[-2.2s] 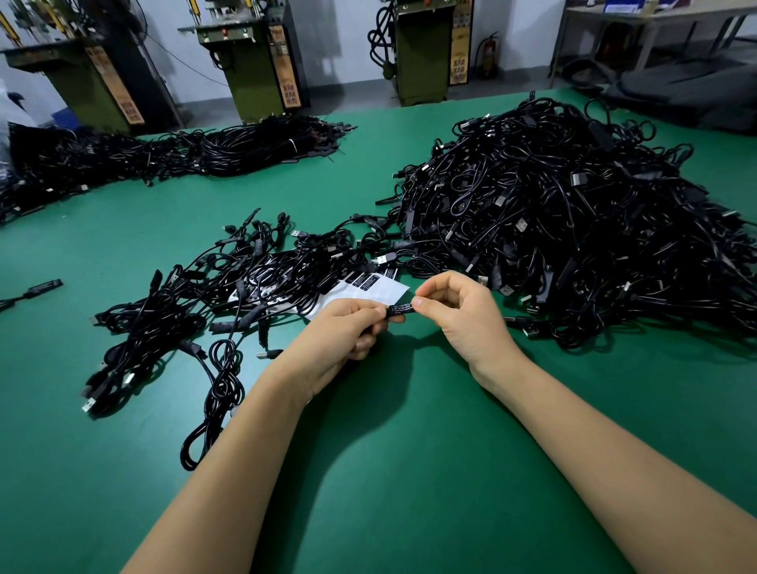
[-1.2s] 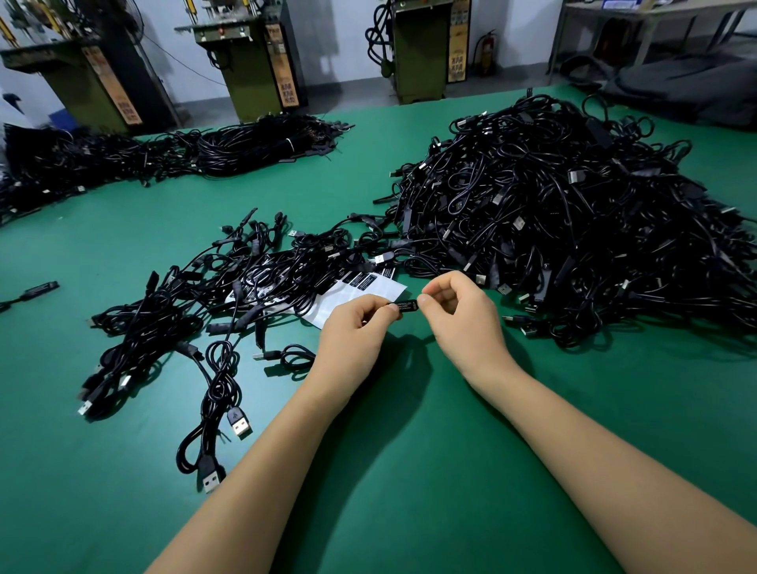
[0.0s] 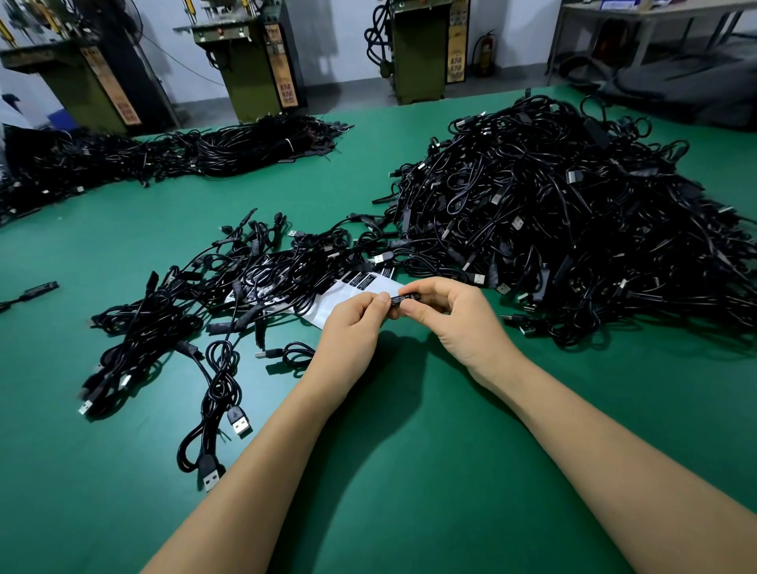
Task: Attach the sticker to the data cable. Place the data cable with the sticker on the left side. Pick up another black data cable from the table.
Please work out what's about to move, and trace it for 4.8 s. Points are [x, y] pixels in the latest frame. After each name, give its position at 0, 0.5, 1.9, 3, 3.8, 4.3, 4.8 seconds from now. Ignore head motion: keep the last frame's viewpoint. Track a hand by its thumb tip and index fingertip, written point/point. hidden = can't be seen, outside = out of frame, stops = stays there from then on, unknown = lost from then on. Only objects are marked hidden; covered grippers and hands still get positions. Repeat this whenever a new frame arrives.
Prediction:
black coiled USB data cable: [300, 356] [301, 357] [138, 352] hidden hidden hidden hidden
black coiled USB data cable: hidden hidden hidden [345, 228] [334, 287] [298, 370] [258, 389]
left hand: [383, 293]/[398, 319] [388, 296]/[403, 300] [216, 302]/[189, 314] [320, 232]/[337, 252] [287, 298]/[299, 304] [398, 324]/[401, 312] [323, 296]/[329, 301]
right hand: [400, 305]/[397, 292] [404, 304]/[400, 286] [434, 291]/[418, 291] [433, 283]/[423, 284] [435, 286]/[425, 280] [414, 309]/[405, 310] [418, 296]/[414, 298]

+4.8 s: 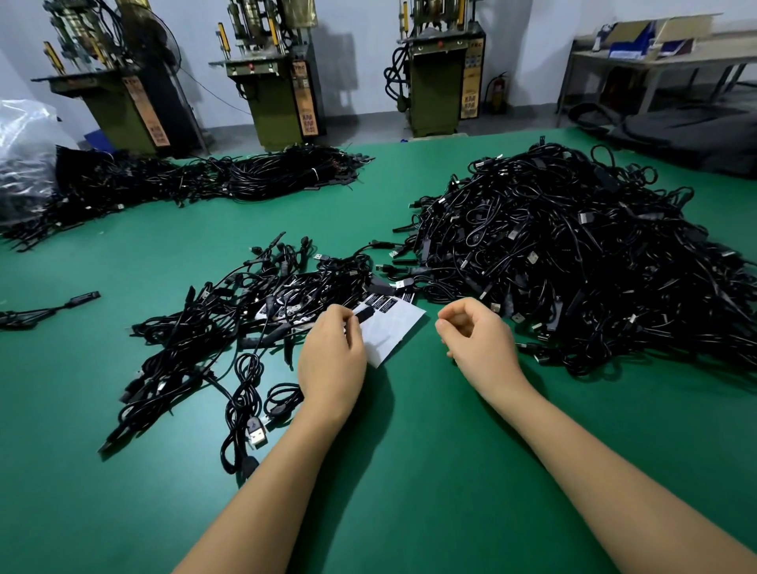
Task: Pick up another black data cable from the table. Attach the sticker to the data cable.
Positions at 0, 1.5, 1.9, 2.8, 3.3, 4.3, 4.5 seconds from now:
right hand: [437, 320]/[434, 322] [402, 296]/[397, 301] [403, 298]/[398, 300] [399, 297]/[400, 291] [404, 301]/[397, 299] stops

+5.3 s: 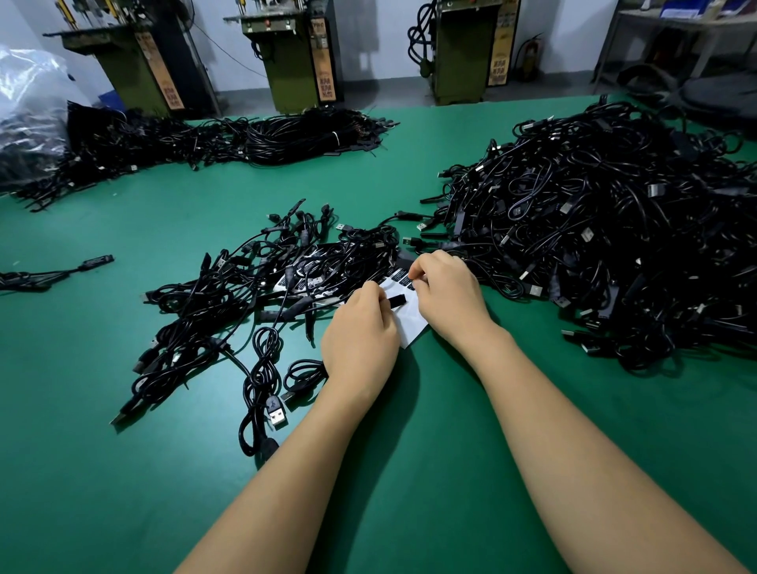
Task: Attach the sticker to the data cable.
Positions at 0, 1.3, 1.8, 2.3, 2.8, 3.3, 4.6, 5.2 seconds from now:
black coiled USB data cable: [306, 375] [351, 376] [351, 373] [350, 372] [351, 373] [350, 373] [362, 377] [362, 378]
small black printed sticker: [409, 277] [488, 312] [472, 318] [473, 323] [471, 323] stops
left hand: [378, 296]/[381, 303] [442, 329]/[457, 321] [446, 332]/[455, 324] [447, 334]/[455, 325] [447, 334]/[441, 320] [455, 331]/[457, 323] [460, 323]/[463, 322] [460, 323]/[463, 320]
right hand: [424, 278]/[413, 276] [495, 306]/[505, 296] [480, 307]/[492, 301] [483, 311]/[493, 305] [480, 310]/[493, 306] [478, 311]/[489, 308] [481, 319]/[480, 310] [473, 322]/[475, 324]

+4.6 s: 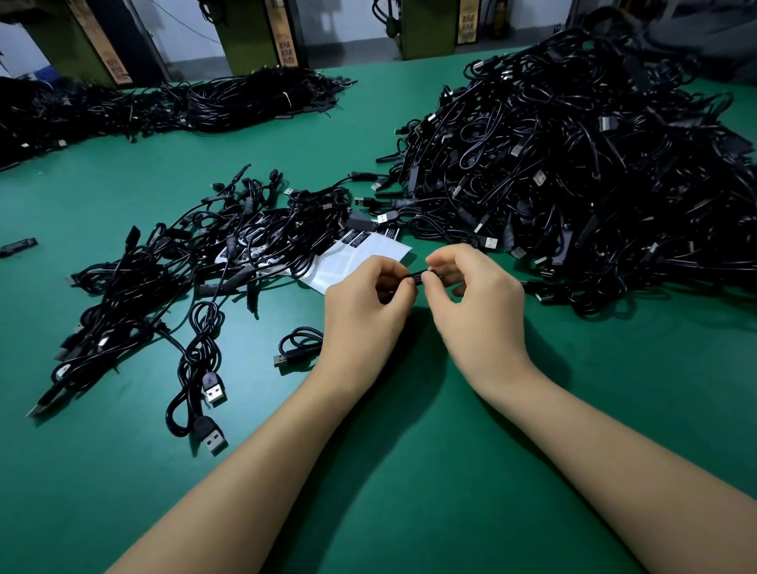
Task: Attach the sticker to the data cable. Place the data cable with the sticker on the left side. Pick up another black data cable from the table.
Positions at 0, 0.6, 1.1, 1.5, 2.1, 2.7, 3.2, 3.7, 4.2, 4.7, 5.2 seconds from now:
black coiled USB data cable: [305, 344] [306, 345] [302, 345] [302, 345] [294, 344] [294, 340] [278, 341] [138, 286] hidden hidden hidden
black coiled USB data cable: hidden hidden hidden hidden hidden hidden hidden hidden hidden [429, 220] [402, 218]
small black printed sticker: [416, 277] [414, 278] [418, 280] [417, 282] [420, 274] [418, 278] [403, 265] hidden hidden hidden hidden
left hand: [408, 280]/[410, 279] [408, 281]/[410, 276] [407, 283]/[411, 281] [408, 287]/[414, 285] [402, 278]/[406, 279] [408, 271]/[412, 281] [390, 277]/[391, 273] [154, 196]/[135, 212] [209, 225]/[191, 220] [387, 268]/[380, 256] [385, 259]/[379, 261]
right hand: [429, 274]/[428, 264] [422, 279]/[422, 280] [427, 271]/[440, 265] [429, 275]/[438, 273] [445, 260]/[440, 263] [421, 275]/[415, 273] [451, 255]/[434, 259] [455, 254]/[437, 261] [455, 255]/[439, 262] [482, 253]/[474, 246] [412, 219]/[405, 204]

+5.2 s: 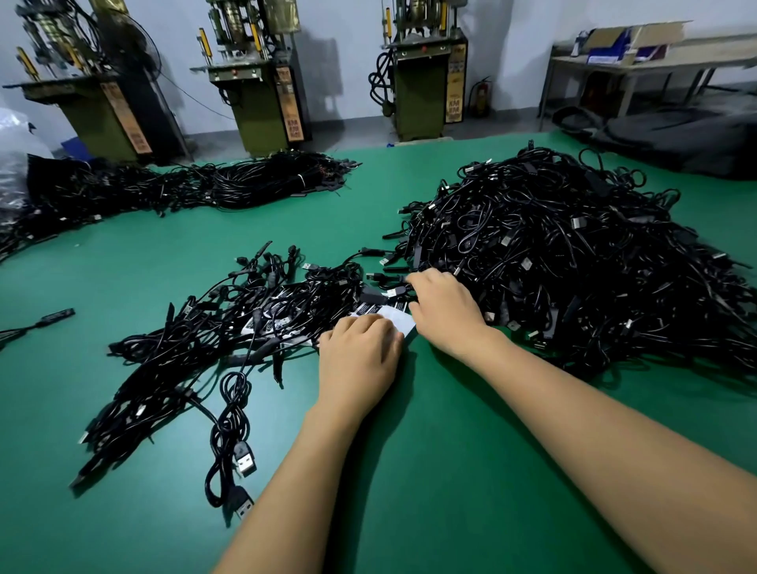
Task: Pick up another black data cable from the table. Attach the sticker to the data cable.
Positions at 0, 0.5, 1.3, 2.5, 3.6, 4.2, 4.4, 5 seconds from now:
black coiled USB data cable: [408, 292] [419, 275] [408, 296] [365, 391] [367, 397] [372, 397] stops
left hand: [395, 330]/[389, 331] [390, 331]/[388, 329] [371, 301]/[388, 303] [366, 323]/[373, 323] [359, 332]/[363, 330] stops
right hand: [417, 294]/[410, 280] [421, 268]/[425, 266] [416, 314]/[427, 305] [407, 328]/[405, 320] [427, 303]/[419, 302] [389, 302]/[379, 305] stops

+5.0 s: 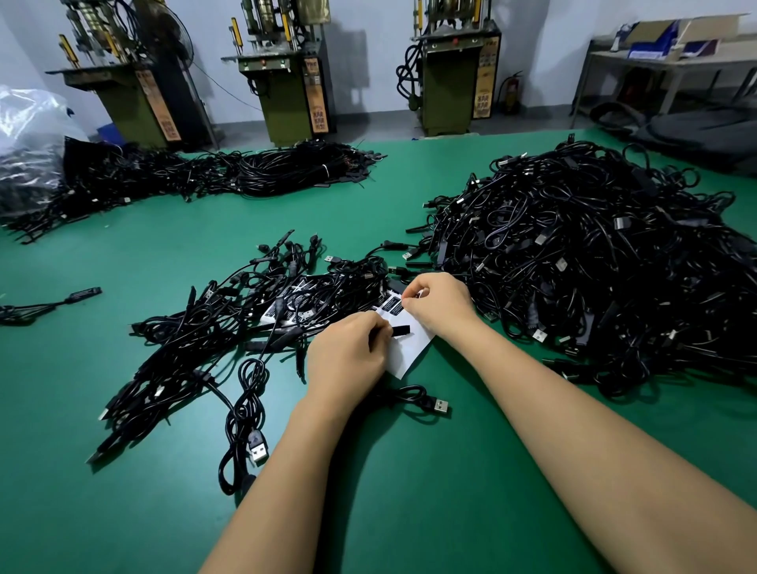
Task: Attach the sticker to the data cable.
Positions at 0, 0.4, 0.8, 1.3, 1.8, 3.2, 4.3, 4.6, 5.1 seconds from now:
black coiled USB data cable: [394, 395] [394, 396] [394, 396] [394, 397] [394, 397] [432, 405] stops
small black printed sticker: hidden hidden hidden [398, 299] [447, 293] [445, 326] stops
left hand: [383, 325]/[381, 329] [384, 325]/[382, 327] [383, 325]/[382, 329] [382, 323]/[381, 327] [384, 316]/[386, 319] [421, 331]/[418, 328] stops
right hand: [409, 299]/[401, 301] [409, 298]/[402, 303] [408, 297]/[404, 302] [407, 295]/[400, 290] [450, 301]/[446, 287] [458, 315]/[468, 309] [455, 316]/[465, 315] stops

